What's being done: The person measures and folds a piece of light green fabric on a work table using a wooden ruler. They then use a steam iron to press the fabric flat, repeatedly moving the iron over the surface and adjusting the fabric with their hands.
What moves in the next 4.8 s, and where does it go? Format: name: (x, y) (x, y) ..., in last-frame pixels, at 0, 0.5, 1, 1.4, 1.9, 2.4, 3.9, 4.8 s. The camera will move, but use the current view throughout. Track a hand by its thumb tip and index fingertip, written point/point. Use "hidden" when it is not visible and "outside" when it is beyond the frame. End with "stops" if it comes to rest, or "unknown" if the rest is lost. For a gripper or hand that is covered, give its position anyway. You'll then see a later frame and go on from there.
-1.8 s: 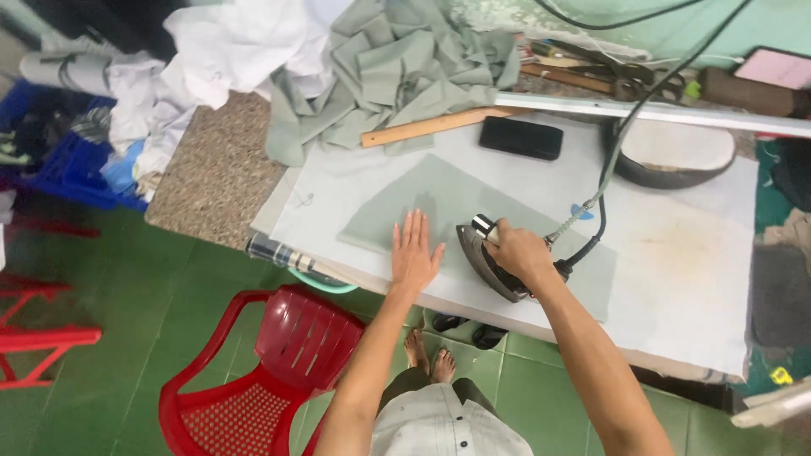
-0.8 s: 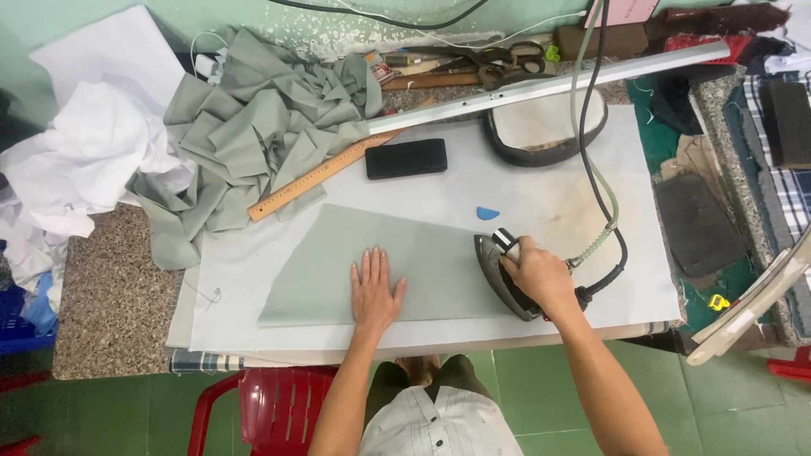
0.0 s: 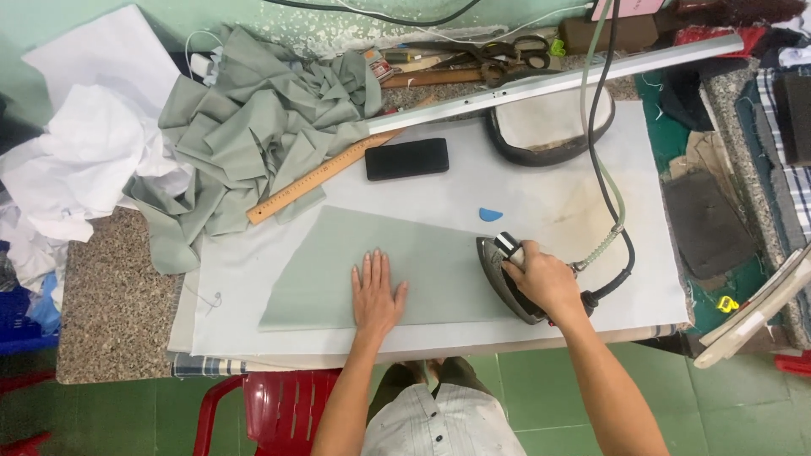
steam iron: (517, 279) (447, 287) (365, 293) (366, 294) (373, 290) (460, 267) (473, 277) (436, 313)
black rectangular pressing block: (407, 158) (407, 158) (407, 158) (407, 158) (407, 158) (407, 158) (231, 291) (225, 297)
left hand: (405, 282)/(386, 257) (363, 283)/(345, 260) (328, 286)/(312, 263) (327, 286)/(311, 264) (331, 284)/(313, 262) (408, 263)/(384, 242) (254, 303)/(223, 292) (318, 333)/(304, 314)
right hand: (507, 269)/(524, 253) (432, 290)/(441, 266) (340, 290)/(354, 265) (341, 289)/(361, 265) (342, 285)/(365, 269) (426, 270)/(445, 261) (457, 285)/(465, 259) (426, 324)/(418, 295)

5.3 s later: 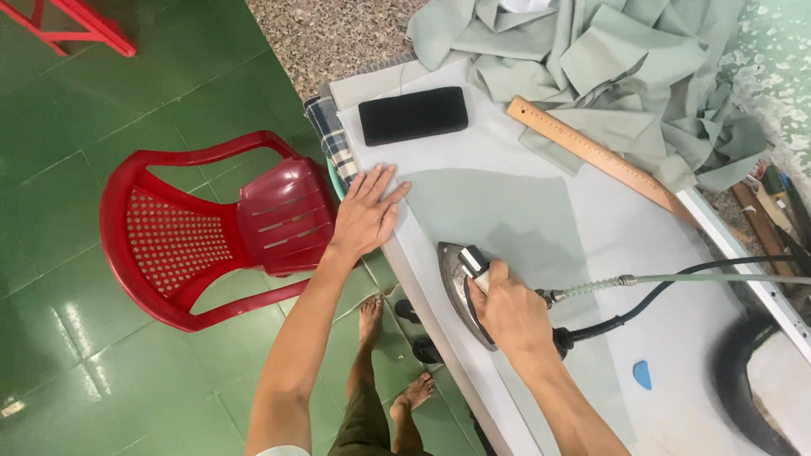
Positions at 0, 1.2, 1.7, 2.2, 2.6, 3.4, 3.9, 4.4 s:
steam iron: (483, 295) (443, 227) (450, 242) (445, 240) (432, 220) (435, 225) (451, 254) (447, 245)
black rectangular pressing block: (413, 115) (404, 94) (412, 349) (508, 372) (499, 352) (503, 376) stops
left hand: (397, 206)/(410, 186) (399, 132)/(387, 90) (400, 373)/(399, 335) (500, 397)/(538, 378) (485, 357)/(529, 362) (442, 324)/(444, 332) (402, 207)/(406, 182) (398, 205)/(402, 178)
right hand: (471, 285)/(497, 282) (429, 214)/(449, 200) (425, 213)/(450, 212) (425, 214)/(454, 217) (411, 193)/(441, 194) (416, 203)/(443, 195) (436, 238)/(461, 232) (433, 232)/(459, 229)

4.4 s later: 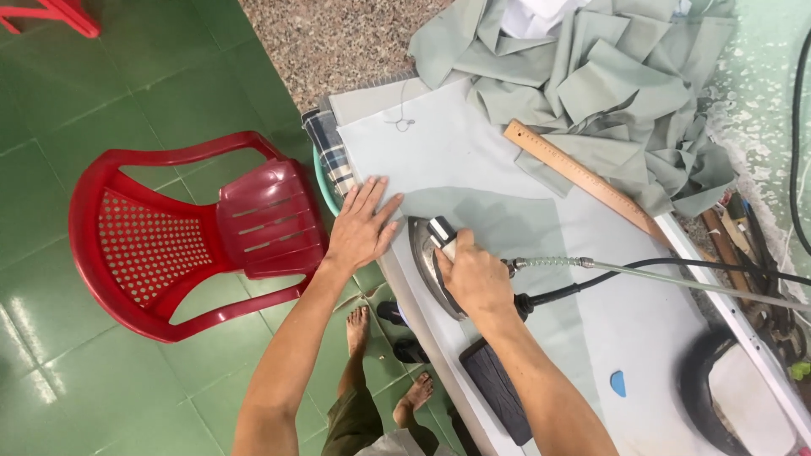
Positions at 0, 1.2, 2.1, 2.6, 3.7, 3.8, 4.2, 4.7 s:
steam iron: (450, 266) (442, 253) (420, 209) (419, 205) (419, 209) (419, 208) (420, 212) (412, 193)
black rectangular pressing block: (501, 390) (496, 380) (472, 317) stops
left hand: (399, 222)/(404, 196) (513, 390)/(522, 397) (477, 347)/(508, 337) (472, 346)/(488, 332) (474, 354)/(490, 326) (473, 355)/(493, 327) (476, 357)/(500, 327) (474, 359)/(505, 325)
right hand: (437, 253)/(461, 250) (424, 227)/(452, 228) (400, 186)/(427, 189) (401, 188)/(428, 188) (398, 191)/(427, 189) (397, 191)/(427, 188) (398, 189)/(426, 190) (392, 169)/(422, 171)

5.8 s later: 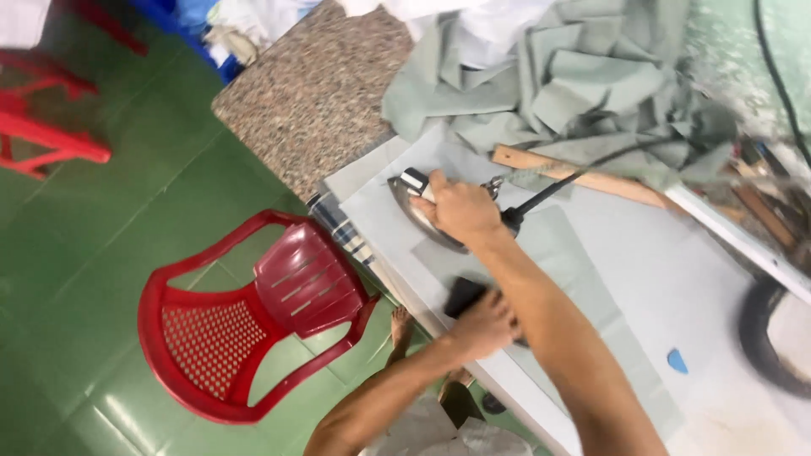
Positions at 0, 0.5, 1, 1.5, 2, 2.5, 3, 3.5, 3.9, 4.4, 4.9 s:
steam iron: (437, 210) (572, 306) (518, 338) (567, 418) (597, 452) (553, 404) (551, 401) outside outside outside outside
black rectangular pressing block: (485, 312) (435, 245) stops
left hand: (510, 332)/(528, 320) (460, 269)/(464, 240) (542, 424)/(526, 413) outside outside outside/(648, 452) outside/(652, 452) outside outside outside/(457, 453) (482, 334)/(487, 311)
right hand: (417, 202)/(442, 191) (545, 311)/(571, 299) (484, 341)/(504, 327) (543, 408)/(561, 392) (574, 443)/(589, 422) (532, 389)/(552, 374) (529, 385)/(550, 364) (590, 447)/(609, 429) outside/(629, 445) stops

